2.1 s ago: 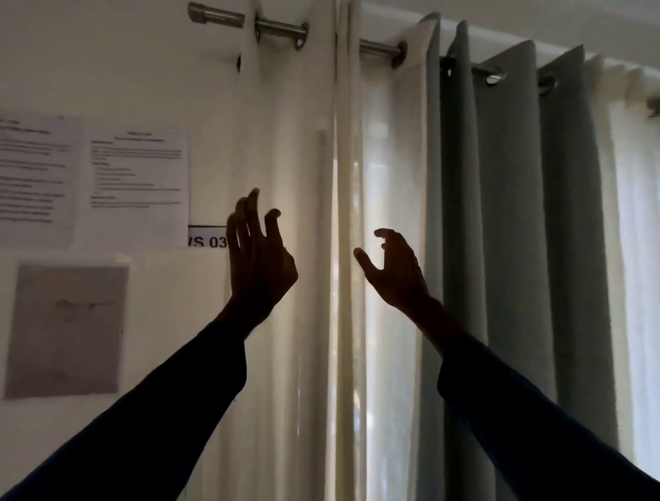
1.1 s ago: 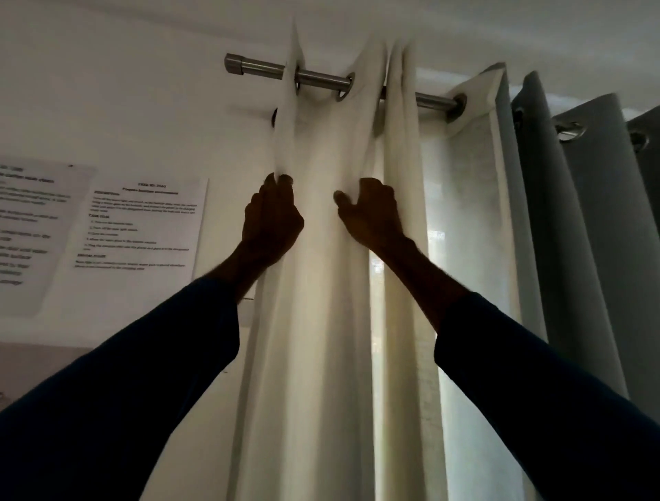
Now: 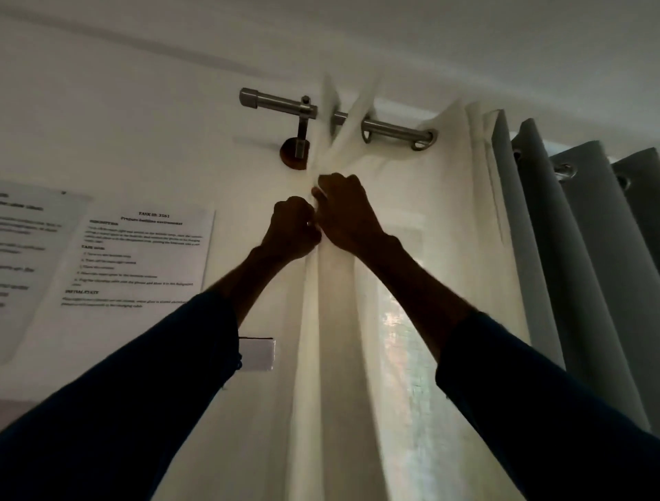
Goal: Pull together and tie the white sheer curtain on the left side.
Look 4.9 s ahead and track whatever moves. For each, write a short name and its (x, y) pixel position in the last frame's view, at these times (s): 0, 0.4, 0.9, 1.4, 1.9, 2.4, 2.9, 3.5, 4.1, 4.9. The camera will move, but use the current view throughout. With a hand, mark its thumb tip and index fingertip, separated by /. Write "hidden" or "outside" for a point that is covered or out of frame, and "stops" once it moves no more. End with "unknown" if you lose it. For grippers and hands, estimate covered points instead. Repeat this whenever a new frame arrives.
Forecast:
white sheer curtain: (387, 320) (408, 318) (386, 327) (411, 332) (411, 339) (427, 344) (405, 345) (397, 340) (406, 344) (398, 347)
left hand: (309, 229)/(308, 228) (352, 260)/(360, 242) (298, 204)/(304, 214) (347, 290)/(355, 283) (367, 284)/(343, 289) (360, 279)/(360, 247) (339, 285)/(347, 272) (323, 283)/(344, 283) (363, 286)/(349, 295) (337, 303)/(361, 295)
right hand: (318, 192)/(321, 198) (419, 245)/(411, 214) (461, 254)/(464, 223) (384, 293)/(377, 276) (353, 344)/(342, 323) (459, 278)/(495, 258) (392, 260)/(386, 270) (446, 298)/(451, 288) (344, 329)/(344, 326) (454, 286)/(455, 267)

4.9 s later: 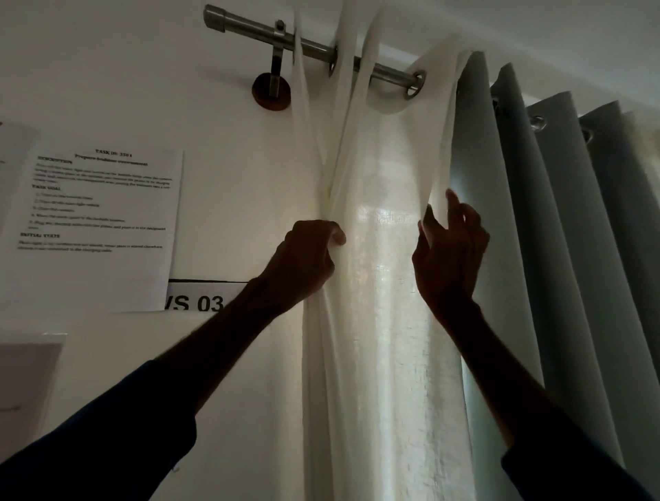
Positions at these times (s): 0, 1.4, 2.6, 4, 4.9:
white sheer curtain: (376, 284) (364, 268) (309, 289) outside outside
left hand: (318, 244)/(341, 236) (346, 236)/(319, 252) (301, 255)/(292, 204) (353, 485)/(325, 486) outside
right hand: (429, 227)/(432, 210) (329, 281)/(318, 274) (314, 226)/(316, 200) outside outside

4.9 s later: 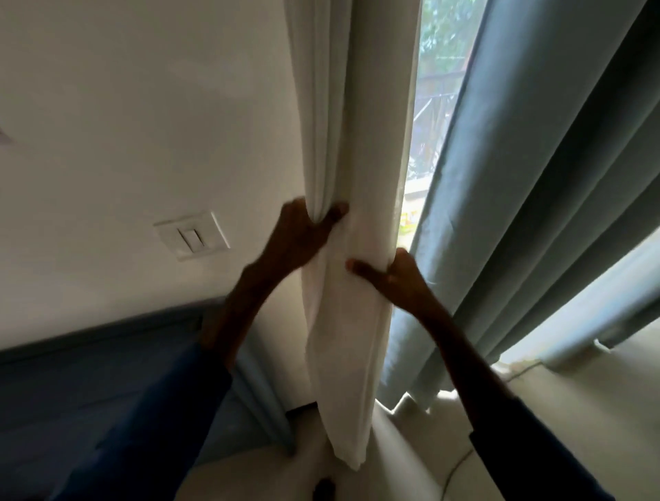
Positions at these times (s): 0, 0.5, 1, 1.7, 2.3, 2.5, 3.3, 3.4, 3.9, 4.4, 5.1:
white sheer curtain: (356, 207) (368, 231) (368, 243) (377, 245) (371, 242) (366, 240) (355, 241) (359, 244) (360, 247) (358, 251) (347, 251)
left hand: (344, 205)/(329, 204) (357, 270)/(337, 290) (364, 293)/(335, 295) (377, 336)/(368, 310) (365, 346)/(359, 319) (374, 349)/(355, 315) (346, 332)/(327, 300) (349, 334)/(330, 297) (372, 318)/(350, 301) (358, 304)/(338, 309) (367, 305)/(339, 300)
right hand: (346, 265)/(364, 261) (370, 276)/(387, 289) (374, 294)/(387, 313) (382, 307)/(389, 318) (371, 310)/(382, 306) (365, 308)/(376, 304) (369, 314)/(375, 318) (367, 316)/(377, 319) (369, 311)/(373, 319) (364, 322)/(376, 314) (347, 343)/(345, 327)

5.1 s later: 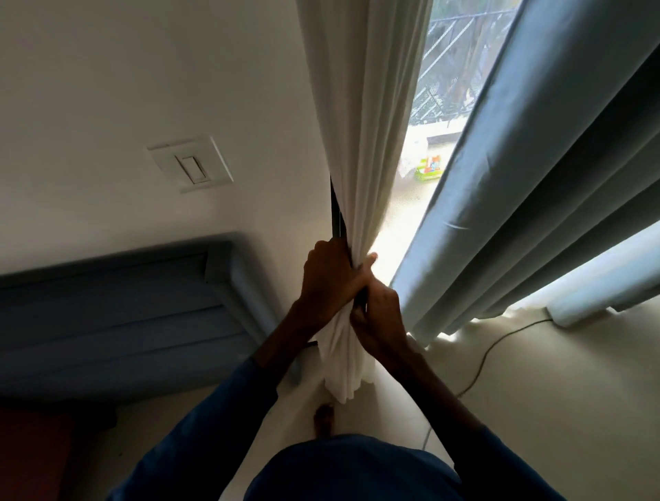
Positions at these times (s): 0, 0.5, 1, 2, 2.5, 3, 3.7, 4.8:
white sheer curtain: (363, 191) (344, 193) (347, 197) (352, 195) (359, 186) (346, 181) (350, 178) (351, 173)
white fabric tieback strap: hidden hidden hidden hidden (316, 261) (329, 286) (366, 259) (333, 280)
left hand: (380, 251)/(350, 244) (354, 258)/(337, 245) (359, 256)/(336, 257) (360, 261)/(344, 265) (324, 252)/(333, 260) (326, 255)/(319, 251) (357, 253)/(353, 247) (340, 252)/(343, 237)
right hand: (355, 289)/(354, 272) (371, 261)/(370, 258) (351, 281)/(352, 278) (351, 290)/(348, 288) (346, 269)/(354, 276) (321, 295)/(322, 289) (340, 284)/(338, 265) (350, 322)/(327, 327)

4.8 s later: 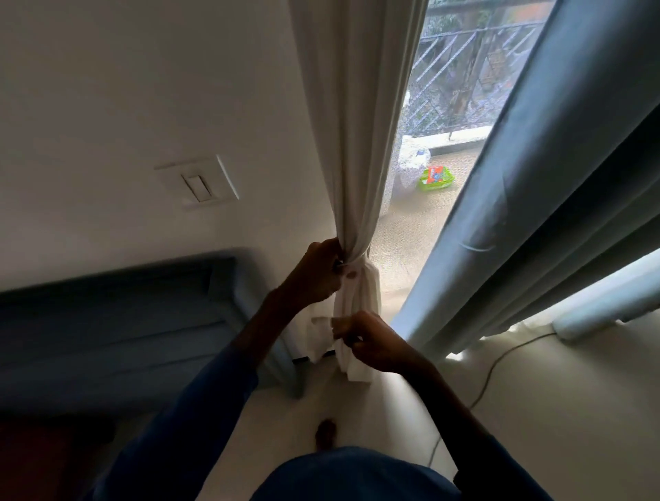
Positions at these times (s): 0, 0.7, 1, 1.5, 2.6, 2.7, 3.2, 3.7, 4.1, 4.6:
white sheer curtain: (357, 191) (357, 194) (361, 197) (346, 203) (349, 201) (341, 199) (350, 203) (348, 204) (359, 199) (361, 186)
white fabric tieback strap: (338, 300) (354, 285) (359, 289) (392, 281) (348, 289) (346, 300) (354, 299) (380, 285) (373, 297) (366, 277)
left hand: (345, 271)/(348, 256) (342, 273)/(338, 255) (338, 286)/(346, 294) (368, 274)/(370, 277) (317, 285)/(322, 284) (317, 306)/(317, 294) (364, 314)/(356, 295) (354, 291)/(361, 285) (358, 276)/(361, 277) (356, 267)/(363, 272)
right hand: (356, 342)/(332, 348) (358, 293)/(365, 303) (359, 302)/(361, 308) (397, 280)/(386, 278) (346, 312)/(342, 308) (346, 315)/(339, 314) (346, 314)/(351, 324) (387, 285)/(381, 287) (373, 306)/(375, 303) (367, 297)/(368, 297)

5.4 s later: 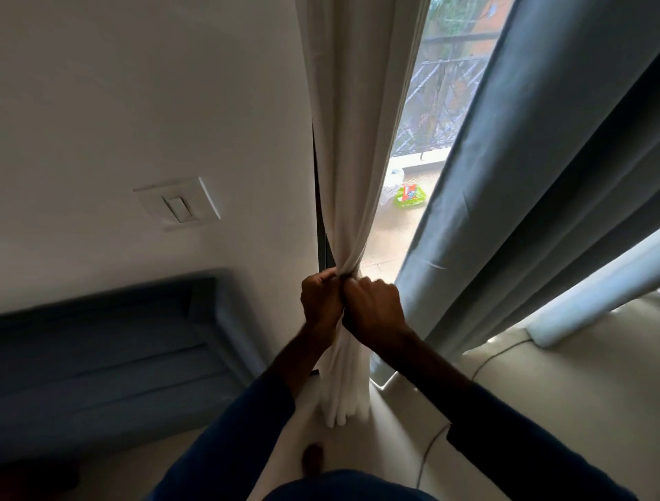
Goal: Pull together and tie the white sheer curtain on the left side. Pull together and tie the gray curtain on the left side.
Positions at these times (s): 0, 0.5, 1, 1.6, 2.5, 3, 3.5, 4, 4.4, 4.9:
white sheer curtain: (349, 201) (340, 201) (332, 212) (336, 204) (354, 195) (338, 191) (336, 164) stops
white fabric tieback strap: (345, 273) (337, 280) (330, 279) (330, 278) (339, 271) (326, 244) (332, 242) hidden hidden hidden
left hand: (349, 279)/(352, 280) (335, 285)/(343, 281) (328, 284)/(331, 293) (329, 283)/(329, 277) (340, 271)/(338, 270) (335, 246)/(330, 266) (427, 212)/(418, 218) outside unknown
right hand: (353, 303)/(349, 293) (344, 284)/(339, 280) (347, 284)/(333, 275) (335, 289)/(337, 283) (343, 292)/(341, 281) (363, 285)/(359, 267) (454, 219)/(445, 208) outside unknown

